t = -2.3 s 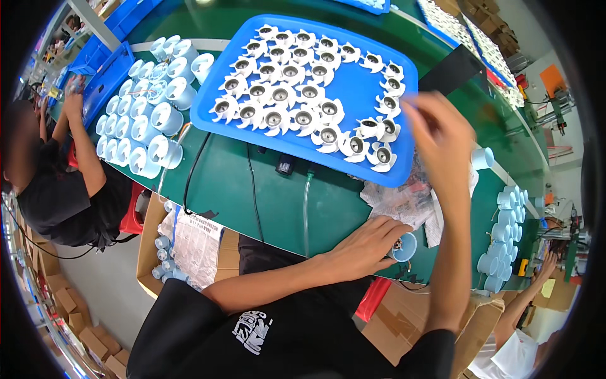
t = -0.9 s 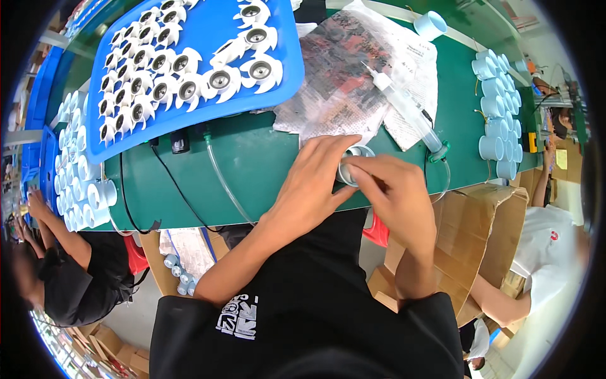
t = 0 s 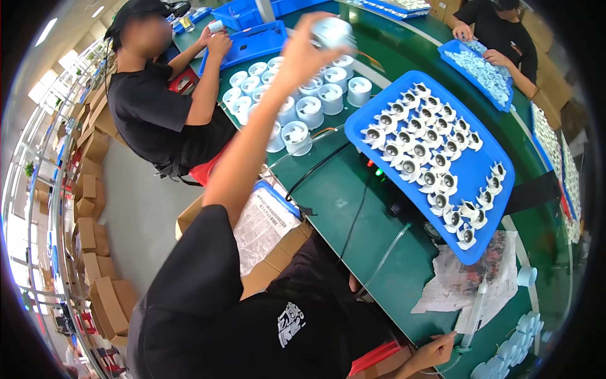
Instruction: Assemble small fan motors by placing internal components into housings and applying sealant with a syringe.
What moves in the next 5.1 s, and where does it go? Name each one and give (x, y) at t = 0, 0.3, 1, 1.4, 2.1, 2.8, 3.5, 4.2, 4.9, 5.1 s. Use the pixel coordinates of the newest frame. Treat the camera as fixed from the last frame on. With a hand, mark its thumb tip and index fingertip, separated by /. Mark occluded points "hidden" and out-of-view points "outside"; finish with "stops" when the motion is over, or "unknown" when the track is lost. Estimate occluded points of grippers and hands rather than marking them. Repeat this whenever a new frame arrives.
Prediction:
clear sealant syringe: (476, 308) (476, 308) (476, 308) (476, 308) (450, 351) (474, 353) (452, 357) (452, 357) (463, 356) (468, 322)
light blue motor housing: hidden hidden (479, 375) (459, 333) (476, 341) (429, 312) (432, 318) (431, 317) (423, 303) (422, 299)
left hand: (348, 54)/(329, 16) (273, 35)/(262, 29) (339, 75)/(348, 68) (431, 339)/(468, 318) (463, 359)/(490, 331) (417, 317)/(444, 300) (416, 320)/(447, 306) (416, 319)/(446, 306) (414, 313)/(439, 295) (413, 310)/(437, 291)
right hand: (454, 332)/(437, 342) (438, 329)/(426, 337) (479, 370)/(477, 377) (441, 339)/(450, 340) (458, 342)/(466, 335) (478, 366)/(490, 347) (451, 358)/(459, 346) (452, 356)/(459, 345) (468, 341)/(459, 341) (469, 339)/(464, 326)

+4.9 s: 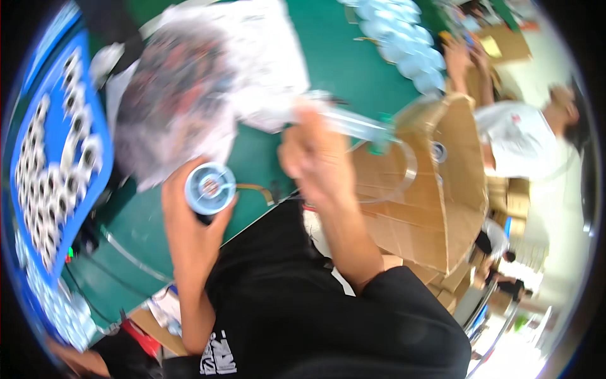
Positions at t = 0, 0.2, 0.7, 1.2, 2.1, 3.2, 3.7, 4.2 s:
clear sealant syringe: (336, 118) (277, 97) (280, 96) stops
light blue motor housing: (210, 189) (204, 188) (229, 179) (234, 175) (236, 184) (229, 182) (232, 184) (227, 179)
white fan rotor: (43, 105) (43, 105) (43, 105) (46, 107) (223, 178) (218, 188) (217, 190) (215, 185)
left hand: (227, 199)/(201, 163) (223, 199)/(196, 164) (240, 195)/(214, 159) (246, 194)/(221, 158) (239, 202)/(214, 154) (236, 201)/(209, 157) (238, 205)/(214, 158) (235, 194)/(210, 155)
right hand: (304, 110)/(303, 121) (314, 95)/(283, 104) (149, 78)/(153, 102) (57, 102)/(54, 102) (251, 178)/(254, 172) (233, 176)/(229, 167) (232, 184)/(233, 176) (280, 140)/(290, 173)

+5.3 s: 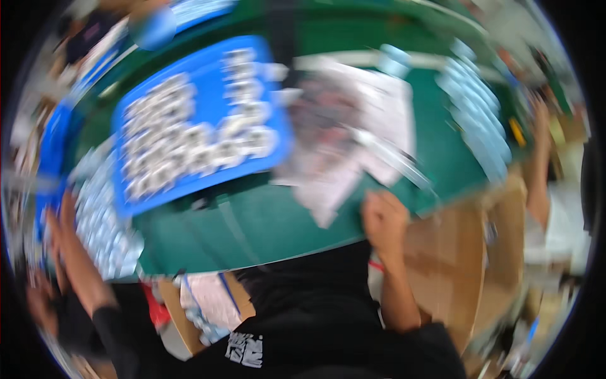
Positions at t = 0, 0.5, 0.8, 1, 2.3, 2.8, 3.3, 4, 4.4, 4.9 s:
clear sealant syringe: (393, 158) (393, 158) (393, 158) (393, 158) (392, 169) (414, 167) (417, 218) (416, 217) (414, 219) (429, 174)
light blue motor housing: hidden hidden (441, 99) (436, 96) (371, 204) (335, 215) (341, 215) stops
left hand: (148, 127)/(139, 107) (59, 183)/(58, 173) (286, 273)/(286, 269) (351, 275)/(351, 271) (392, 224)/(371, 166) (338, 230)/(332, 193) stops
right hand: (371, 199)/(374, 213) (446, 128)/(459, 131) (437, 114)/(449, 104) (436, 105)/(438, 105) (384, 169)/(380, 139) (449, 177)/(428, 146) (415, 220)/(398, 197) (415, 220)/(398, 193) (414, 222)/(396, 197) (450, 179)/(432, 166)

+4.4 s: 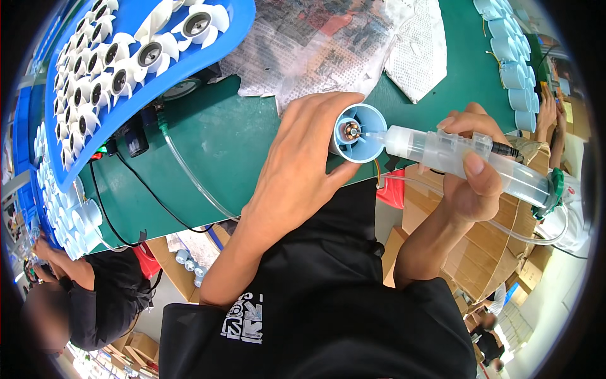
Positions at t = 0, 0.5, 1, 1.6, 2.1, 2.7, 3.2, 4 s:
clear sealant syringe: (466, 161) (482, 107) (402, 39) (408, 48) stops
light blue motor housing: (359, 133) (362, 129) (372, 129) (381, 127) (369, 126) (366, 132) (382, 123) (32, 170)
white fan rotor: hidden hidden (127, 16) outside (402, 88) (363, 133) (380, 125) (31, 166)
left hand: (356, 158)/(360, 101) (356, 153)/(355, 96) (373, 158)/(369, 100) (378, 150)/(371, 97) (361, 151)/(358, 96) (364, 159)/(366, 98) (376, 153)/(376, 118) (35, 161)/(27, 180)
right hand: (472, 166)/(445, 121) (512, 123)/(489, 97) (442, 57)/(400, 63) (134, 16)/(122, 20) (430, 80)/(429, 78) (391, 142)/(385, 131) (462, 100)/(445, 137) (421, 102)/(413, 125)

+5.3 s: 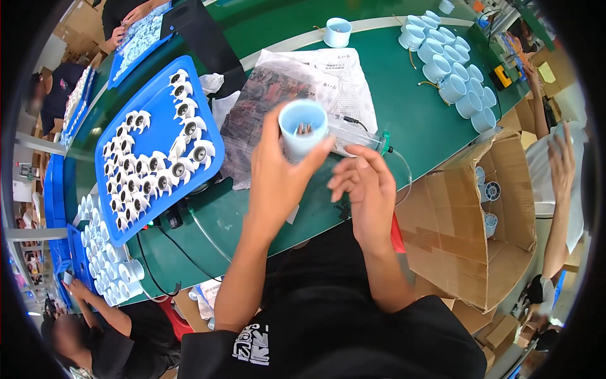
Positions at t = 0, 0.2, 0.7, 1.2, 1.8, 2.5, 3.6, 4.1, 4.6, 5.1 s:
clear sealant syringe: (350, 133) (350, 133) (356, 137) (386, 121) (377, 178) (369, 180) (372, 172) (338, 116) (334, 119) (329, 123)
light blue motor housing: (304, 128) (345, 111) (325, 212) (299, 193) (306, 190) (306, 190) (304, 188) (307, 189) (304, 184) (309, 186)
white fan rotor: (141, 120) (141, 120) (141, 120) (141, 120) (141, 120) (141, 120) (141, 120) (141, 120) (141, 120) (158, 99)
left hand: (328, 139)/(296, 106) (359, 118)/(331, 102) (347, 237)/(324, 179) (309, 207)/(291, 172) (311, 208)/(294, 173) (311, 208)/(294, 171) (310, 207)/(293, 170) (318, 206)/(295, 173) stops
right hand: (360, 162)/(349, 142) (363, 155)/(345, 139) (378, 142)/(350, 117) (421, 137)/(394, 99) (376, 180)/(363, 155) (369, 180)/(361, 152) (382, 166)/(370, 136) (376, 107)/(337, 127) (148, 138)/(143, 133) (169, 89)/(164, 89)

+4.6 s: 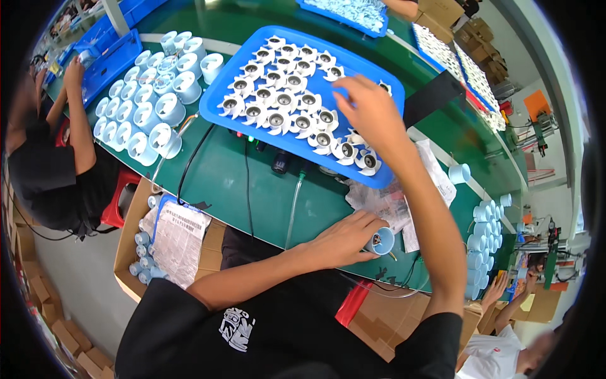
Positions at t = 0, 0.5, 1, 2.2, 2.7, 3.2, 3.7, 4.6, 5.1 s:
light blue motor housing: (381, 241) (383, 246) (376, 246) (389, 239) (375, 220) (142, 30) hidden hidden hidden
light blue motor housing: hidden hidden hidden hidden (459, 247) (459, 247) (459, 247) (416, 231) (435, 229)
white fan rotor: (334, 72) (371, 86) (387, 249) (388, 236) (373, 223) (143, 25) hidden hidden hidden
left hand: (374, 256)/(386, 228) (376, 258)/(388, 232) (368, 260)/(386, 231) (381, 263)/(387, 245) (369, 251)/(377, 225) (153, 31)/(135, 23) (140, 55)/(142, 47) (387, 247)/(420, 200) (434, 249)/(433, 212)
right hand: (341, 96)/(341, 87) (389, 97)/(386, 91) (395, 254)/(394, 256) (421, 252)/(415, 248) (415, 252)/(407, 251) (408, 250)/(400, 247) (394, 250)/(390, 246) (401, 248)/(413, 243) (416, 258)/(411, 240)

